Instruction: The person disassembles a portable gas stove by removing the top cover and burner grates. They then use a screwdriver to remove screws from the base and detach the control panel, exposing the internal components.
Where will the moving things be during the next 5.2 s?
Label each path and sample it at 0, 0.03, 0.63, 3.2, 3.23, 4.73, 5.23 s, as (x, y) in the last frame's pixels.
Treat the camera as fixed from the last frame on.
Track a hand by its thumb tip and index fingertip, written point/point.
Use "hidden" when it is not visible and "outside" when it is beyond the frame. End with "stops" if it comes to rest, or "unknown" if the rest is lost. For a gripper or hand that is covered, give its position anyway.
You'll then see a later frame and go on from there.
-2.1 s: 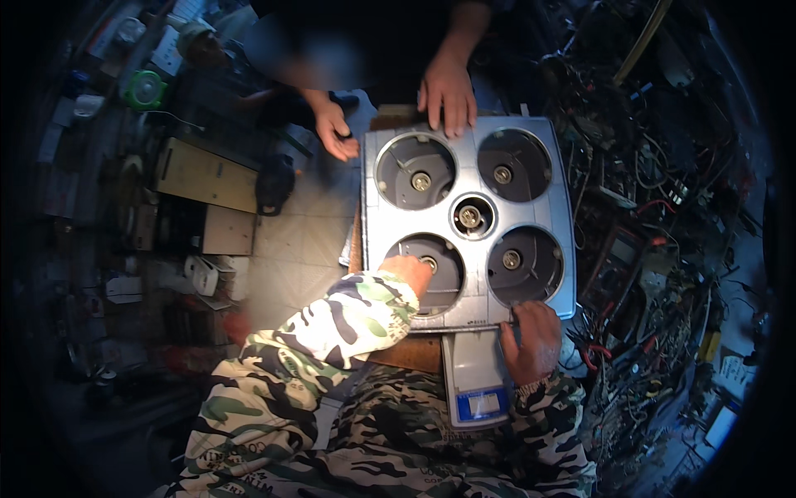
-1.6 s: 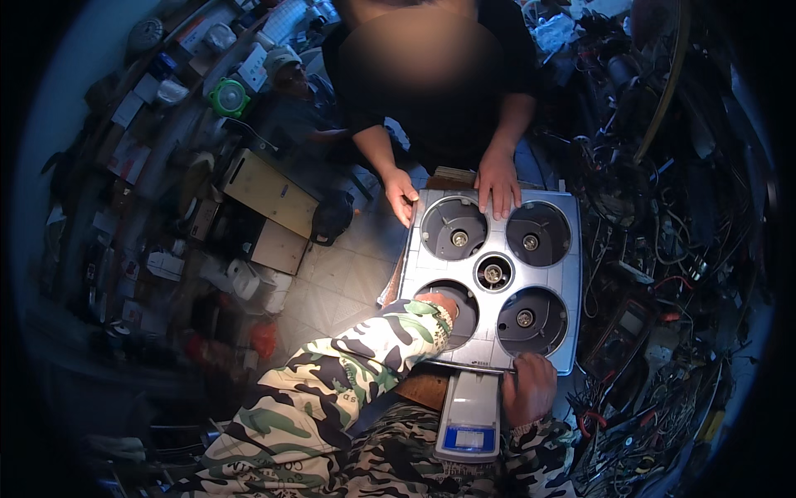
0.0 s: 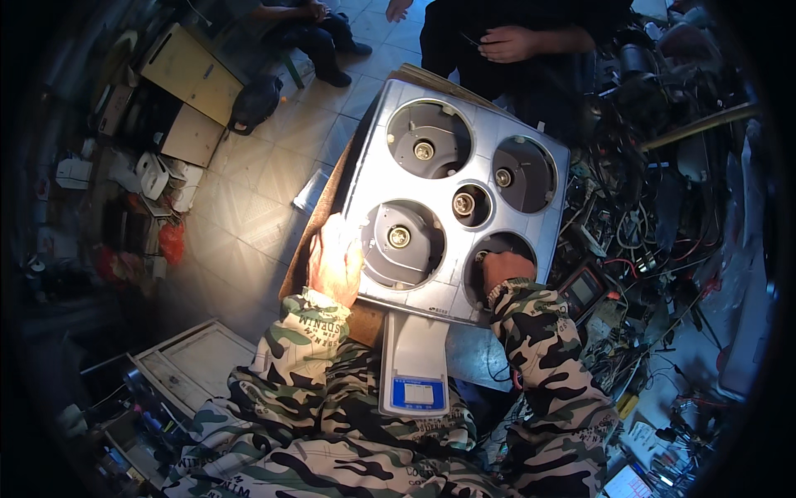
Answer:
silver cover with five round holes: (456, 204) (455, 202) (463, 202) (449, 257) (443, 256) (433, 254) (436, 255)
grey appliance base with sockets and attached control panel: (454, 209) (454, 209) (457, 209) (453, 259) (447, 257) (428, 254) (430, 252)
left hand: (351, 242)/(337, 217) (351, 243)/(337, 217) (359, 245)/(341, 215) (344, 208)/(344, 165) (356, 226)/(356, 182) (411, 325)/(413, 313) (413, 326)/(414, 314)
right hand: (494, 273)/(493, 270) (494, 273)/(493, 269) (490, 278)/(493, 278) (513, 296)/(511, 290) (510, 293)/(509, 289) (507, 217)/(507, 212) (477, 179)/(478, 173)

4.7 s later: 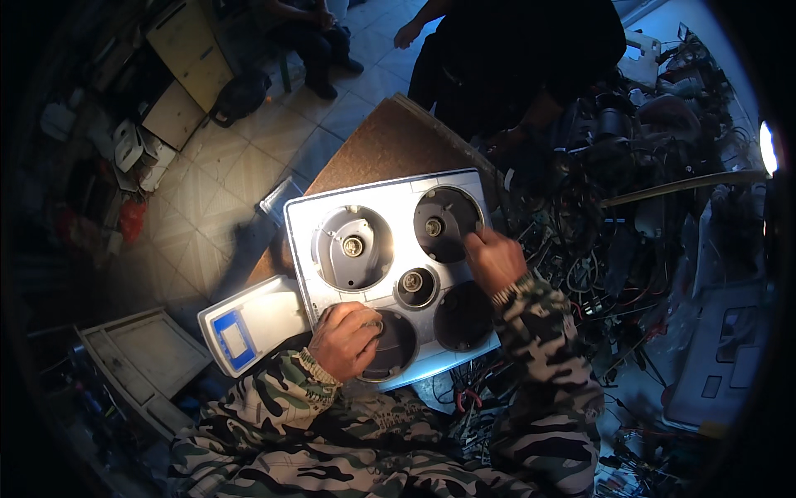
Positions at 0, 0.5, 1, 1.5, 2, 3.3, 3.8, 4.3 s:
left hand: (372, 341)/(376, 329) (375, 341)/(376, 330) (375, 342)/(378, 331) (377, 340)/(380, 328) (382, 341)/(382, 329) (421, 232)/(421, 225) (424, 208)/(426, 199) (431, 199)/(421, 189)
right hand: (472, 254)/(472, 249) (448, 215)/(449, 210) (447, 220)/(451, 215) (443, 219)/(448, 214) (444, 215)/(446, 205) (491, 250)/(506, 238) (473, 246)/(486, 242) (468, 241)/(480, 242)

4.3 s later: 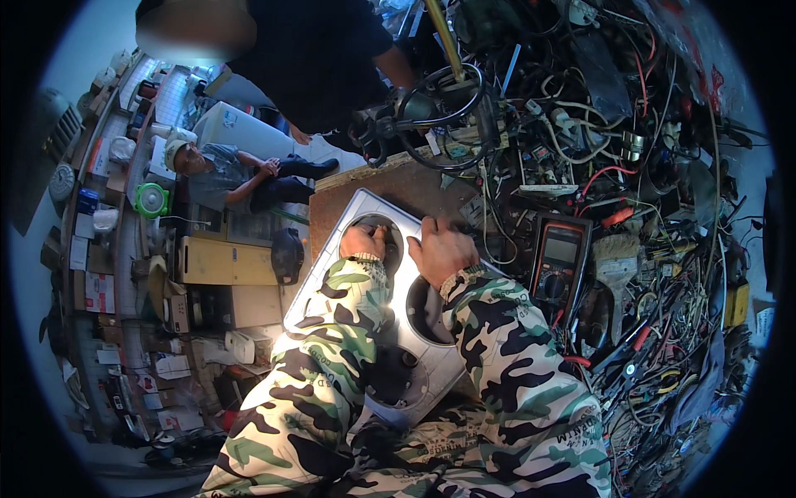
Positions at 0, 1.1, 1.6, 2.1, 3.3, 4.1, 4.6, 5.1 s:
grey appliance base with sockets and attached control panel: (398, 311) (393, 316) (393, 318) (399, 307) (411, 302) (410, 305) (414, 302) (405, 306)
left hand: (380, 231)/(371, 230) (377, 238)/(371, 232) (371, 241)/(359, 231) (336, 244)/(337, 240) (306, 317)/(308, 317) (298, 321)/(301, 317) (300, 318)/(308, 311) (301, 332)/(298, 324)
right hand: (410, 241)/(428, 229) (405, 245)/(424, 232) (402, 244)/(423, 231) (426, 237)/(443, 225) (522, 287)/(534, 275) (529, 286)/(541, 291) (532, 288)/(538, 279) (512, 327)/(509, 325)

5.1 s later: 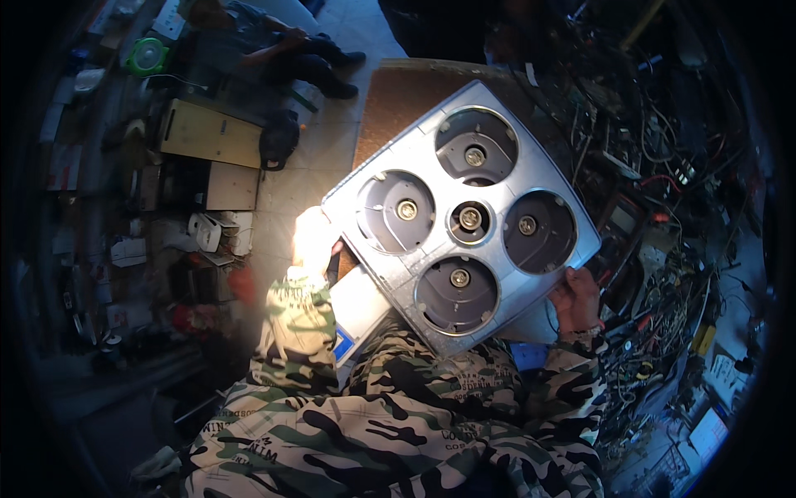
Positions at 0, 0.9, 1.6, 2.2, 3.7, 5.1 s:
silver cover with five round holes: (464, 220) (470, 220) (466, 217) (471, 195) (681, 318) (664, 332)
left hand: (333, 222)/(329, 211) (462, 326)/(452, 307) (339, 239)/(337, 231) (327, 235)/(338, 221) (400, 293)/(401, 281) (389, 235)/(378, 219)
right hand: (571, 273)/(568, 270) (477, 338)/(472, 328) (484, 329)/(485, 313) (485, 339)/(490, 311) (652, 376)/(651, 362) (518, 268)/(515, 267)

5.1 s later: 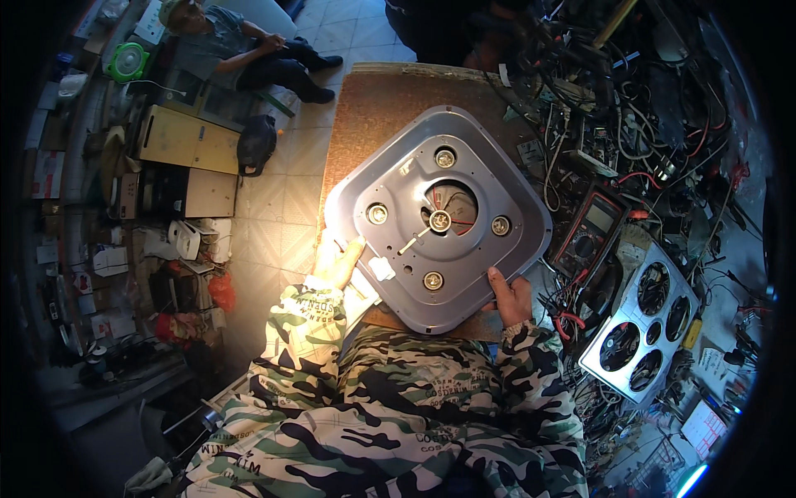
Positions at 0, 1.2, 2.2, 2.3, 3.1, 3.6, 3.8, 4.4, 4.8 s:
left hand: (359, 241)/(348, 225) (422, 265)/(419, 241) (424, 260)/(417, 245) (423, 260)/(416, 243) (435, 354)/(435, 321) (430, 335)/(436, 320) (424, 340)/(434, 319) (410, 339)/(423, 320) (411, 336)/(425, 317)
right hand: (492, 270)/(488, 269) (486, 303)/(483, 304) (486, 307)/(482, 310) (486, 309)/(481, 313) (550, 259)/(558, 251) (549, 259)/(554, 249) (549, 256)/(553, 246) (559, 249)/(556, 238) (580, 254)/(561, 243)

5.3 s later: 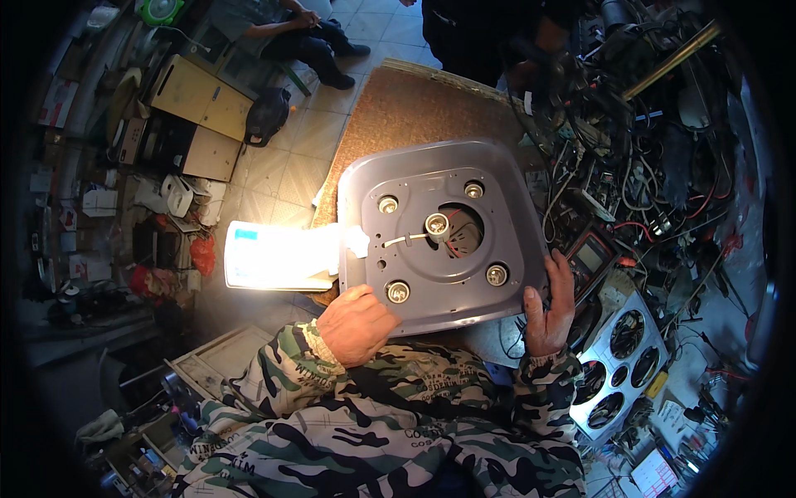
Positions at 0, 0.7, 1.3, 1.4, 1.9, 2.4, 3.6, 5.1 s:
grey appliance base with sockets and attached control panel: (443, 239) (443, 244) (434, 249) (437, 235) (429, 223) (420, 204) (453, 251) (450, 262)
left hand: (381, 336)/(398, 321) (373, 315)/(375, 300) (326, 242)/(325, 247) (328, 226)/(323, 235) (327, 206)/(336, 204) (322, 179)/(328, 170) (401, 342)/(416, 331) (410, 352)/(429, 341)
right hand: (530, 288)/(552, 258) (531, 302)/(562, 240) (542, 206)/(533, 185) (545, 203)/(537, 182) (530, 205)/(524, 190) (523, 216)/(512, 205) (536, 266)/(521, 261) (524, 299)/(534, 282)

